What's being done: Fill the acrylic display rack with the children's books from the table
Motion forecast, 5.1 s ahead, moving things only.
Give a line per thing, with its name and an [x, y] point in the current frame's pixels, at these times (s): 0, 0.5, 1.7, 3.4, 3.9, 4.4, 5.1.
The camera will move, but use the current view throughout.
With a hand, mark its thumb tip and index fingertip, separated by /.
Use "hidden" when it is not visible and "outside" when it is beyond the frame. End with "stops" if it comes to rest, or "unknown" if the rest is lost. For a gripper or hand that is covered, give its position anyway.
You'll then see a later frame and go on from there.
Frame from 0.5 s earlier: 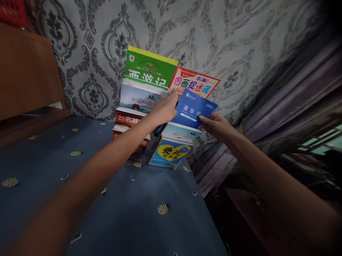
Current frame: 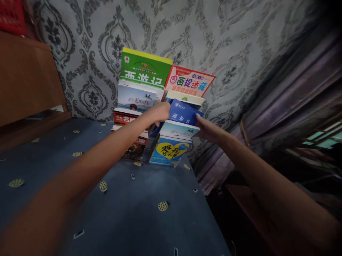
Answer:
right hand: [193, 114]/[187, 123] [186, 129]/[182, 128] [194, 129]/[189, 128] [189, 135]/[184, 132] [188, 135]/[184, 133] [195, 127]/[190, 124] [199, 123]/[192, 123]

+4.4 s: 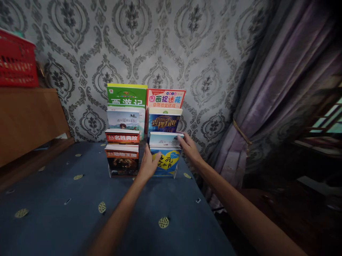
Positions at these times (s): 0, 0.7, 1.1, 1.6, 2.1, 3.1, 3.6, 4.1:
right hand: [177, 136]/[174, 134] [179, 132]/[175, 133] [157, 139]/[152, 132] [157, 140]/[152, 130] [133, 165]/[141, 151] unknown

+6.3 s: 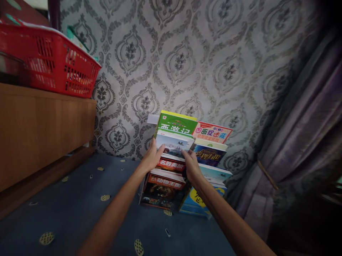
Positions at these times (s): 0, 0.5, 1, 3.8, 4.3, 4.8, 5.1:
left hand: [163, 145]/[156, 138] [163, 145]/[155, 139] [159, 142]/[154, 136] [162, 127]/[161, 125] [134, 126]/[140, 127] [152, 139]/[159, 142] [153, 140]/[159, 144]

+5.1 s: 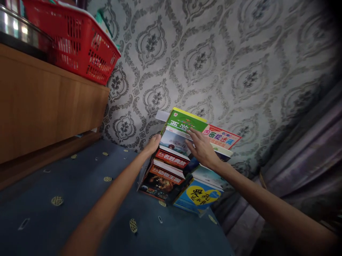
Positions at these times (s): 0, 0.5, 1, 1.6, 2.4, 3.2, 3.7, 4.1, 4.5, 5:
right hand: [185, 141]/[183, 132] [195, 118]/[191, 121] [195, 119]/[191, 121] [195, 120]/[192, 123] [202, 117]/[196, 116] [203, 119]/[200, 121] [203, 120]/[201, 123] [203, 120]/[201, 123] [202, 120]/[202, 124] [206, 119]/[202, 122]

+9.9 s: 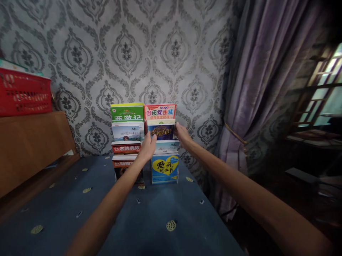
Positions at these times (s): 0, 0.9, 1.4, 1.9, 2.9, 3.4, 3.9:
left hand: [156, 134]/[152, 129] [152, 146]/[149, 142] [154, 136]/[150, 135] stops

